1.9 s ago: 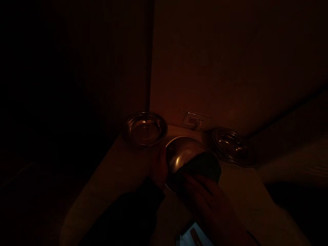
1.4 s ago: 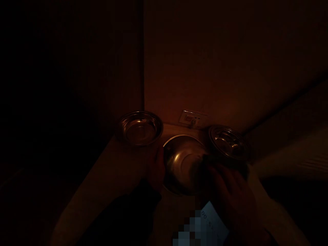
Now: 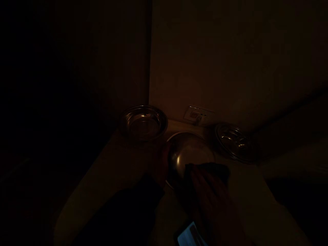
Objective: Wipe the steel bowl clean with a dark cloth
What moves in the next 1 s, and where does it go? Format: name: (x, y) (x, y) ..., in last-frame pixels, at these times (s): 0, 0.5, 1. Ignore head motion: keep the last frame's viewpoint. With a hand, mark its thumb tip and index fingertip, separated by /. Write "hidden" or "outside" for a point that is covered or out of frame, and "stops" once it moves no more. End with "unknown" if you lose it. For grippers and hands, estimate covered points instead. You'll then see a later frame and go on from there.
right hand: (194, 197)/(188, 173) (191, 191)/(181, 171) (191, 193)/(178, 175)

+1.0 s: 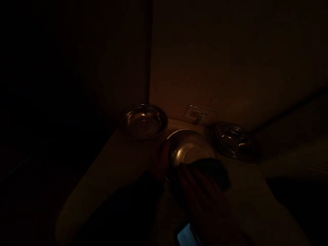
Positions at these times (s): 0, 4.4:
dark green cloth: (204, 175) (199, 155)
left hand: (168, 140)/(172, 141) (161, 142)/(170, 140)
right hand: (191, 191)/(178, 173) (178, 172)/(171, 154)

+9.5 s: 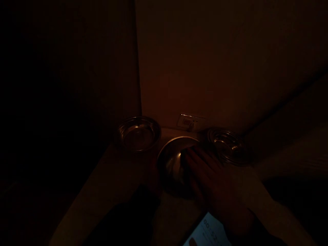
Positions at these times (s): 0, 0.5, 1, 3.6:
steel bowl with round flat base: (182, 167) (185, 166) (188, 166) (187, 160)
dark green cloth: (200, 158) (200, 153) (210, 158) (217, 154)
right hand: (192, 173)/(184, 155) (186, 170)/(178, 153) (204, 175)/(196, 159) (214, 169)/(206, 154)

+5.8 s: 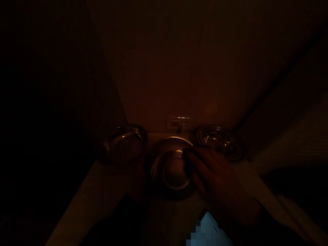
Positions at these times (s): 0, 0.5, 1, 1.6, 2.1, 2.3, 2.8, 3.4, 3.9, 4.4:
dark green cloth: (198, 159) (198, 159) (200, 161) (203, 171) (204, 178) (204, 176) (200, 180) (200, 164) (200, 170) (201, 172)
left hand: (146, 150)/(154, 145) (146, 152)/(152, 146) (144, 156)/(147, 150) (147, 153)/(151, 149) (149, 156)/(152, 151) (150, 156)/(154, 151) (150, 156)/(157, 153) (149, 151)/(156, 149) (152, 151)/(160, 151) (150, 153)/(158, 152)
right hand: (194, 171)/(188, 156) (194, 169)/(189, 156) (195, 172)/(189, 158) (203, 182)/(194, 168) (201, 196)/(190, 182) (196, 194)/(189, 180) (195, 192)/(189, 180) (197, 167)/(191, 155) (200, 179)/(190, 168) (204, 184)/(193, 172)

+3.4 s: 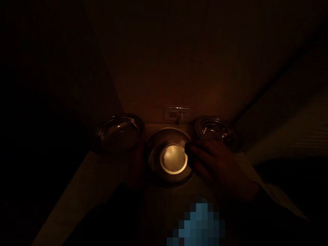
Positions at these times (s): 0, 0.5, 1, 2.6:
dark green cloth: (197, 152) (197, 158) (198, 160) (186, 172)
left hand: (145, 140)/(152, 138) (148, 140)/(156, 140) (146, 142)/(154, 141) (136, 139)/(150, 138)
right hand: (194, 156)/(189, 144) (196, 167)/(187, 157) (200, 172)/(190, 160) (177, 196)/(163, 188)

